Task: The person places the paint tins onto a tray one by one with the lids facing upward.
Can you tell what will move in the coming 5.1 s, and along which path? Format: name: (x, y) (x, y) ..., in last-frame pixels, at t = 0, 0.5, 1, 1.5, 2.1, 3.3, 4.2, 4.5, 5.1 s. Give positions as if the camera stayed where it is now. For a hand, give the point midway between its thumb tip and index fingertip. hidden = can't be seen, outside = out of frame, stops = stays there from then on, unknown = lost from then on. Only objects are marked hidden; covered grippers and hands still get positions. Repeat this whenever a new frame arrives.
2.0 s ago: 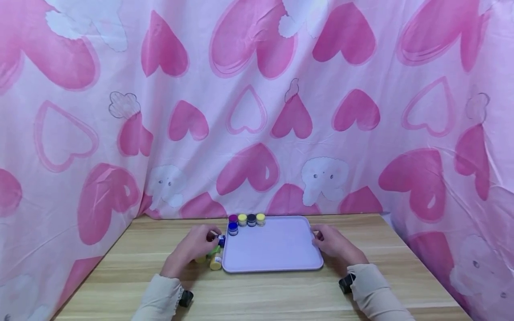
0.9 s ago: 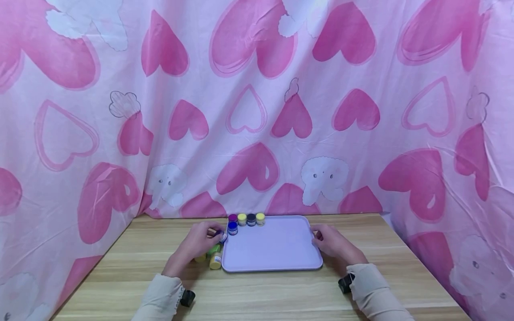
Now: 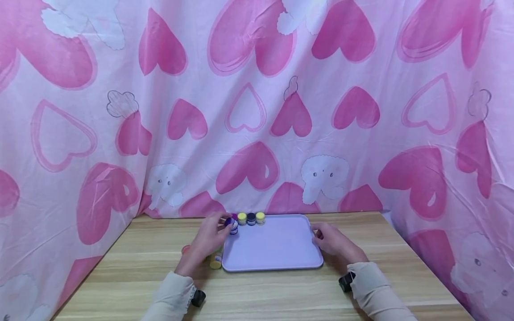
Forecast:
dark purple paint tin: (228, 222) (235, 220) (240, 220) (241, 223) (242, 226) stops
left hand: (232, 223) (237, 221) (243, 220) (244, 224) stops

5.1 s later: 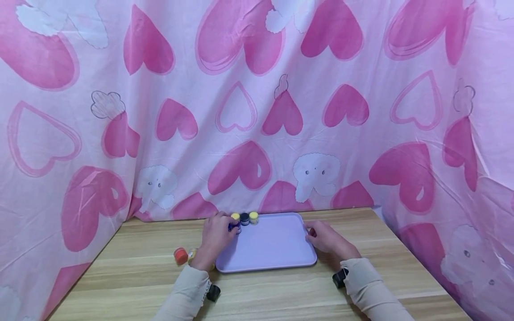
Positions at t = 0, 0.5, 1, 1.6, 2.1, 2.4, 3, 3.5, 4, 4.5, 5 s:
light green paint tin: hidden hidden (207, 252) (207, 252) (207, 252) (205, 250) (207, 247) (210, 243) (217, 239) (222, 233) (231, 227)
left hand: (237, 228) (233, 224) (223, 224) (211, 238) (206, 248) (205, 252) (208, 250) (211, 243) (218, 237) (221, 231) (232, 228)

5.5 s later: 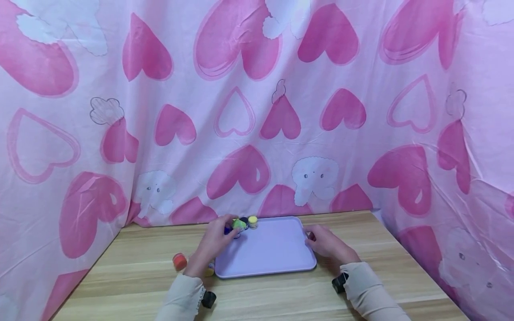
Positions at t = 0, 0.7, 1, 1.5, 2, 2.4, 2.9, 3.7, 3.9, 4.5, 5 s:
left hand: (239, 225) (246, 226) (246, 230) (246, 232) (244, 231) (244, 231) (243, 226) (229, 233) (225, 237) (214, 253) (220, 265)

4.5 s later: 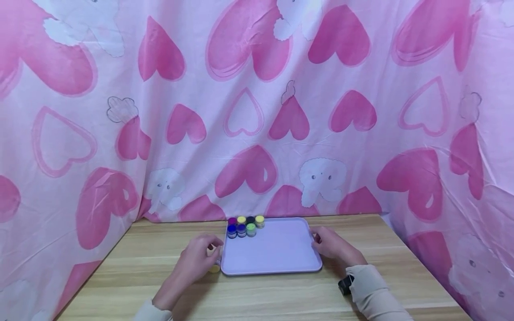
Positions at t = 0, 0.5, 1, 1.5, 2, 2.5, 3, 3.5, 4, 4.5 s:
ochre paint tin: (216, 263) (218, 260) (218, 258) (216, 256) (219, 251) (225, 245) (232, 240) (241, 233) (249, 228) (253, 224)
left hand: (221, 250) (227, 262) (225, 263) (223, 260) (226, 255) (232, 248) (239, 242) (248, 235) (254, 229) (258, 224)

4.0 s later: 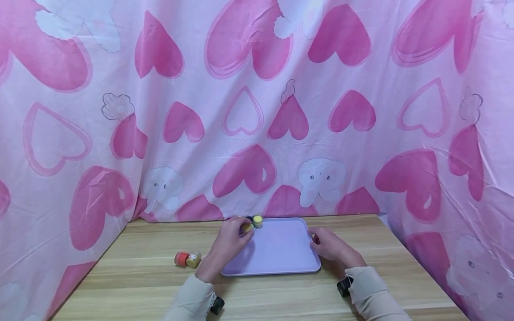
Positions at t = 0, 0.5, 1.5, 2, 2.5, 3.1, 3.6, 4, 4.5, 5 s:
ochre paint tin: (247, 228) (252, 224) (257, 223) (258, 228) stops
left hand: (252, 230) (256, 225) (263, 224) (263, 230) (263, 229) (263, 229) (260, 230) (252, 234) (238, 240) (219, 245)

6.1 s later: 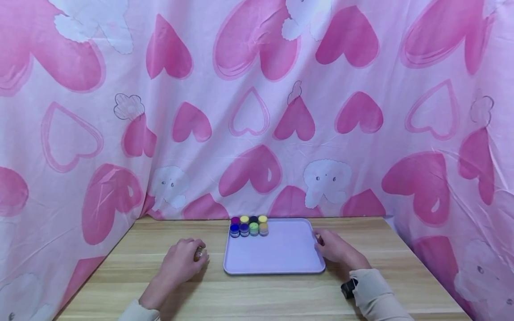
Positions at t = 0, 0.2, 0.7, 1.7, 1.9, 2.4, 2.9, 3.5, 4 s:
gold paint tin: (198, 253) (199, 253) (202, 250) (221, 237) (225, 235) (231, 237) (234, 239) stops
left hand: (205, 255) (205, 255) (208, 253) (228, 238) (231, 237) (237, 238) (237, 243) stops

